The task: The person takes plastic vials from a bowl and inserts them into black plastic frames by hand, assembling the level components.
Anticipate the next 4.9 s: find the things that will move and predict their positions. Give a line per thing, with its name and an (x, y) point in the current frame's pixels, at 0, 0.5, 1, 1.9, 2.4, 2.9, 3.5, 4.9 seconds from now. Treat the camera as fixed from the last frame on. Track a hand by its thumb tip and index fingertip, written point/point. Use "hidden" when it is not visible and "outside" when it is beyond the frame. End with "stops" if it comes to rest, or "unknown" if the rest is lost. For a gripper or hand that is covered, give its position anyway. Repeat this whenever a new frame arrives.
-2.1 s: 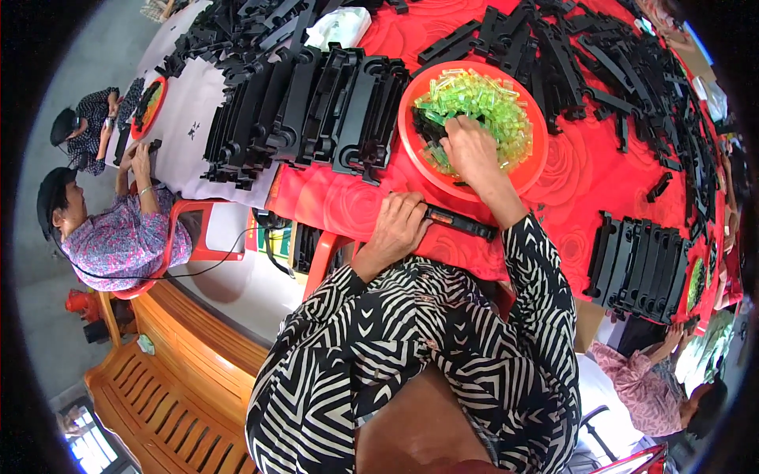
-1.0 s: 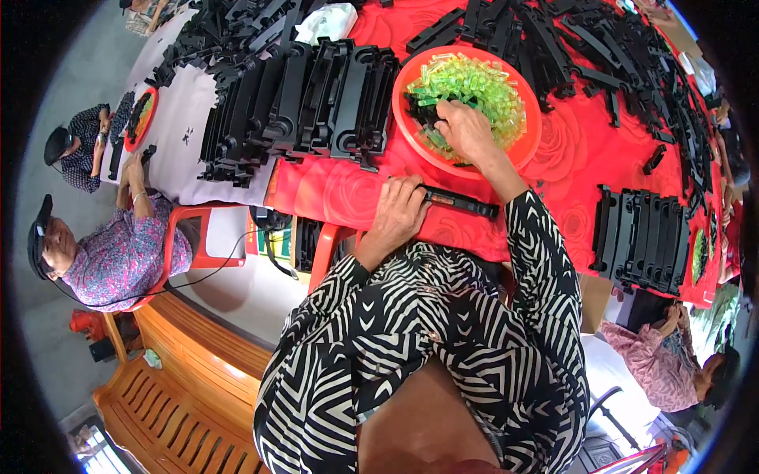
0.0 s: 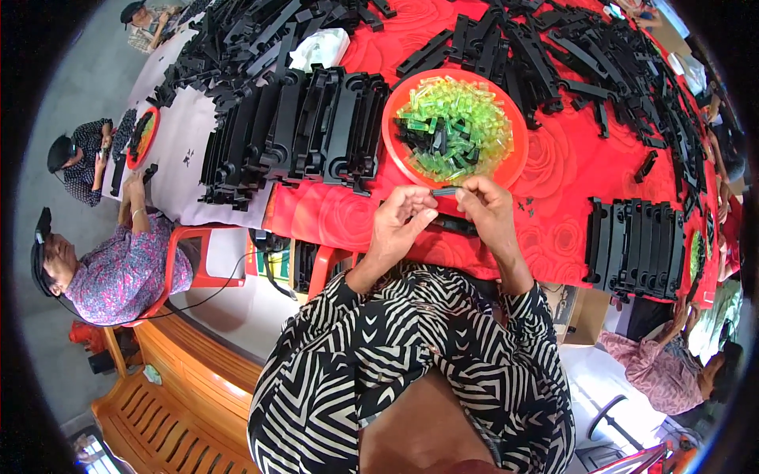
small black plastic insert: (445, 191) (444, 213) (446, 246) (444, 230) (431, 227) (426, 225) hidden hidden
left hand: (430, 213)/(426, 192) (427, 212)/(427, 209) (434, 240)/(435, 240) (414, 231)/(412, 216) (412, 232)/(415, 221) (413, 233)/(413, 218) (414, 238)/(417, 226) (423, 237)/(431, 226)
right hand: (456, 192)/(459, 196) (452, 218)/(458, 213) (456, 251)/(458, 242) (456, 237)/(456, 229) (446, 238)/(448, 234) (442, 238)/(438, 231) (441, 238)/(435, 232) (450, 243)/(448, 233)

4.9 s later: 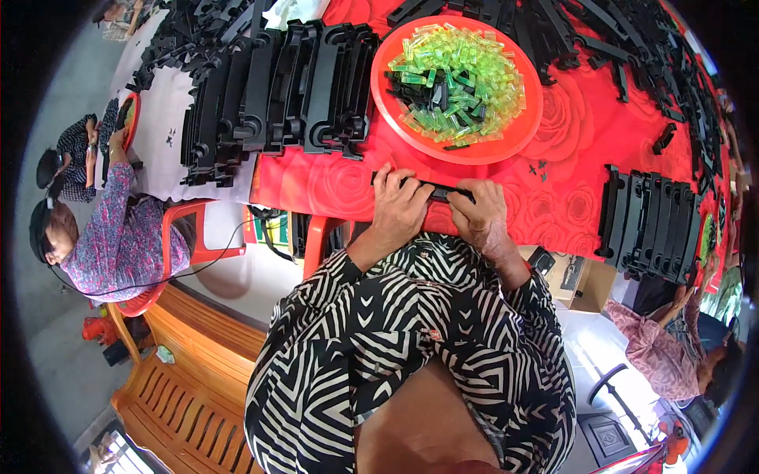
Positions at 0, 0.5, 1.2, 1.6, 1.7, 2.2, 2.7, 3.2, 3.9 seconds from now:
left hand: (425, 200)/(433, 188) (424, 199)/(433, 189) (417, 201)/(423, 188) (413, 204)/(413, 190) (413, 204)/(413, 190) (413, 205)/(422, 192) (415, 200)/(420, 191) (427, 201)/(429, 191) (426, 202)/(431, 192)
right hand: (455, 207)/(452, 197) (454, 205)/(455, 196) (452, 209)/(440, 194) (450, 211)/(441, 195) (449, 211)/(440, 195) (450, 212)/(442, 195) (453, 212)/(444, 194) (454, 209)/(452, 195) (458, 193)/(464, 185)

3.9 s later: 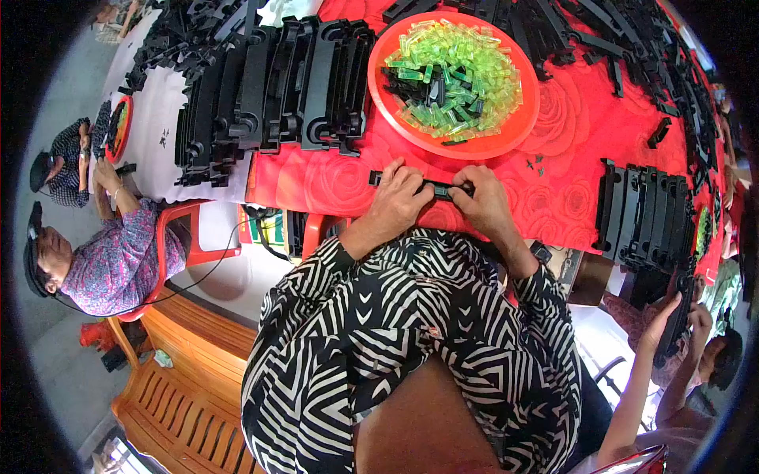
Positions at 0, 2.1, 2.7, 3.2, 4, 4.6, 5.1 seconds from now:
left hand: (424, 198)/(429, 188) (432, 202)/(438, 192) (431, 202)/(438, 194) (430, 203)/(438, 192) (417, 185)/(417, 172) (417, 186)/(416, 167) (416, 187)/(410, 170)
right hand: (457, 188)/(462, 180) (453, 198)/(463, 189) (454, 193)/(454, 183) (452, 195)/(457, 184) (455, 195)/(459, 184) (448, 197)/(456, 186) (424, 196)/(447, 183)

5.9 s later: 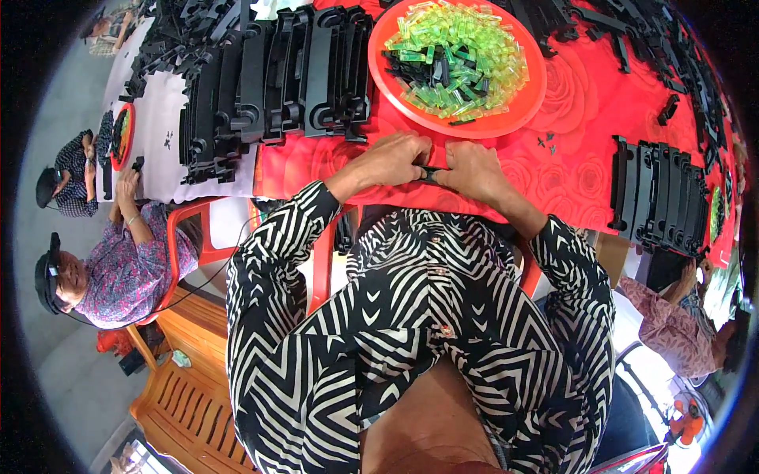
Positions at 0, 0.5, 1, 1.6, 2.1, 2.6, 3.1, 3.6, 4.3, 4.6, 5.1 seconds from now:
long black plastic frame: (431, 174) (429, 175) (429, 174) (433, 177) (439, 179) (440, 172) (444, 176) (453, 178) stops
left hand: (416, 174)/(416, 161) (418, 175)/(416, 161) (419, 175)/(416, 164) (421, 175)/(419, 164) (426, 178)/(426, 163) (427, 171)/(433, 163) (435, 179)/(435, 163) (441, 186)/(436, 154) (433, 190)/(447, 177) (433, 190)/(447, 177) (431, 185)/(439, 169)
right hand: (434, 176)/(456, 166) (426, 179)/(447, 163) (434, 178)/(446, 163) (449, 177)/(449, 163) (445, 184)/(451, 173) (449, 176)/(453, 160) (496, 178)/(496, 157) (511, 194)/(513, 177) (470, 203)/(480, 171) (462, 203)/(478, 171) (462, 199)/(471, 171)

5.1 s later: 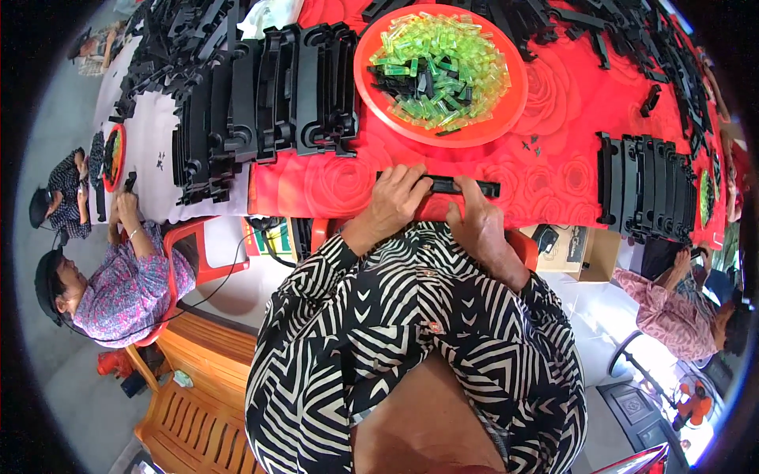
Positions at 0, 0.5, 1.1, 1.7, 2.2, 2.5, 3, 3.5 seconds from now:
left hand: (422, 195)/(429, 179) (422, 196)/(425, 185) (426, 199)/(427, 186) (426, 190)/(424, 180) (422, 191)/(426, 169) (424, 196)/(427, 168) (436, 188)/(424, 167) (440, 189)/(434, 164)
right hand: (453, 206)/(460, 178) (443, 210)/(438, 182) (438, 209)/(435, 179) (437, 201)/(432, 180) (452, 182)/(455, 161) (442, 190)/(447, 173) (446, 176)/(453, 172) (447, 177)/(454, 167)

